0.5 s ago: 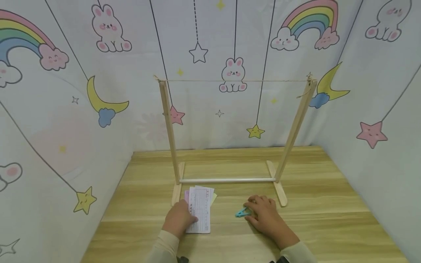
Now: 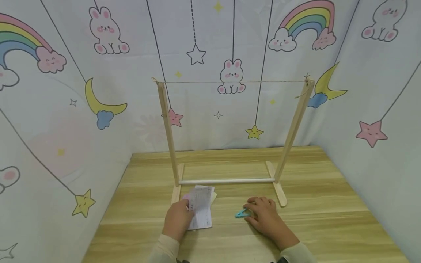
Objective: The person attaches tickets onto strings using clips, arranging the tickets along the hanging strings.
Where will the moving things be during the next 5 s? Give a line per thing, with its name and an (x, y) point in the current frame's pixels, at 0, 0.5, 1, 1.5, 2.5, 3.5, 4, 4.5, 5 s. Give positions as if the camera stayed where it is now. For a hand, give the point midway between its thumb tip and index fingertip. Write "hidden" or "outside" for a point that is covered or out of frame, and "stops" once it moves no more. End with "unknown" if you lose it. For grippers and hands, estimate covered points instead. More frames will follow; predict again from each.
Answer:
white printed ticket: (200, 209) (203, 207) (197, 189) (185, 141) (181, 113) (180, 110) (186, 105) stops
pink ticket: (186, 197) (186, 197) (186, 197) (186, 197) (186, 197) (186, 197) (186, 197) (186, 197) (204, 202)
blue clip: (243, 214) (243, 214) (244, 207) (245, 145) (182, 76) (177, 77) stops
left hand: (189, 210) (190, 205) (184, 190) (173, 144) (168, 118) (166, 116) (174, 159) (197, 199) (196, 208)
right hand: (239, 211) (240, 211) (243, 202) (244, 142) (178, 71) (173, 66) (248, 150) (261, 204) (264, 203)

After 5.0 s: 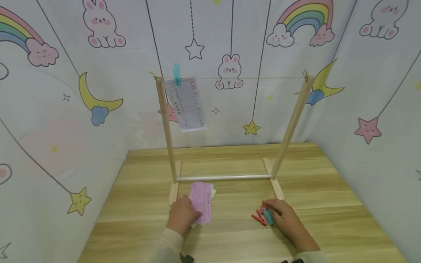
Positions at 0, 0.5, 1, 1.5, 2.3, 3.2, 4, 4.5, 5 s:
pink ticket: (201, 202) (201, 202) (199, 199) (196, 201) (197, 159) (214, 114) (212, 109) stops
red clip: (262, 210) (262, 204) (262, 205) (264, 204) (268, 152) (227, 63) (215, 74) stops
left hand: (194, 209) (191, 205) (188, 193) (187, 199) (185, 161) (200, 121) (199, 117) stops
right hand: (262, 204) (260, 203) (261, 204) (262, 202) (269, 150) (227, 58) (212, 67) stops

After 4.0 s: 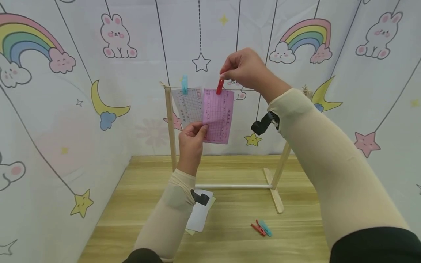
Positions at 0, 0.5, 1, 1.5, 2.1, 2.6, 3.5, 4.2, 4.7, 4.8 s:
plain white ticket: (199, 212) (199, 212) (199, 212) (199, 212) (199, 212) (199, 212) (205, 208) (204, 207) (204, 207) (207, 202)
blue clip: (266, 229) (266, 229) (266, 229) (266, 229) (266, 229) (265, 225) (267, 223) (269, 223) (270, 218) (272, 215)
left hand: (204, 125) (203, 124) (203, 124) (200, 126) (189, 190) (189, 215) (193, 215) (189, 214) (189, 207) (191, 203)
right hand: (218, 78) (217, 81) (217, 80) (232, 83) (263, 190) (253, 222) (254, 219) (256, 218) (268, 209) (270, 207)

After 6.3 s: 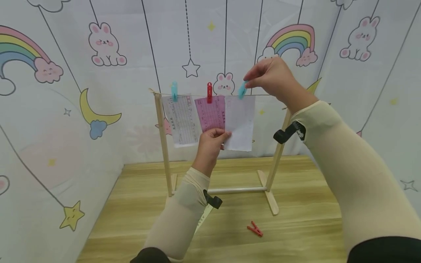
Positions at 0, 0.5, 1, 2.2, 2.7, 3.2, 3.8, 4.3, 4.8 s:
yellow ticket: (205, 215) (205, 215) (205, 215) (196, 218) (196, 216) (200, 214) (201, 220) (204, 213) (237, 169)
red clip: (255, 230) (255, 230) (255, 230) (253, 227) (255, 228) (259, 224) (257, 220) (259, 220) (279, 165)
left hand: (226, 134) (226, 134) (226, 133) (188, 212) (186, 221) (186, 220) (189, 213) (192, 210) (222, 172)
right hand: (240, 84) (237, 89) (241, 88) (249, 220) (244, 224) (246, 221) (248, 218) (252, 215) (278, 163)

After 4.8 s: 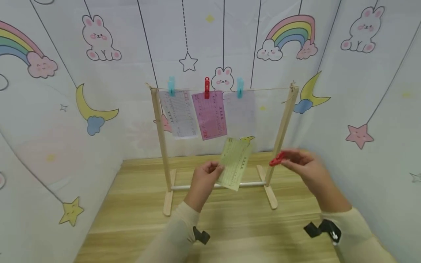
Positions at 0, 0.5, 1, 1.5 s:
yellow ticket: (234, 164) (263, 125) (271, 118) (269, 115)
red clip: (277, 159) (284, 83) (277, 80) (275, 86)
left hand: (220, 166) (249, 131) (256, 125) (254, 123)
right hand: (275, 157) (282, 82) (274, 75) (272, 80)

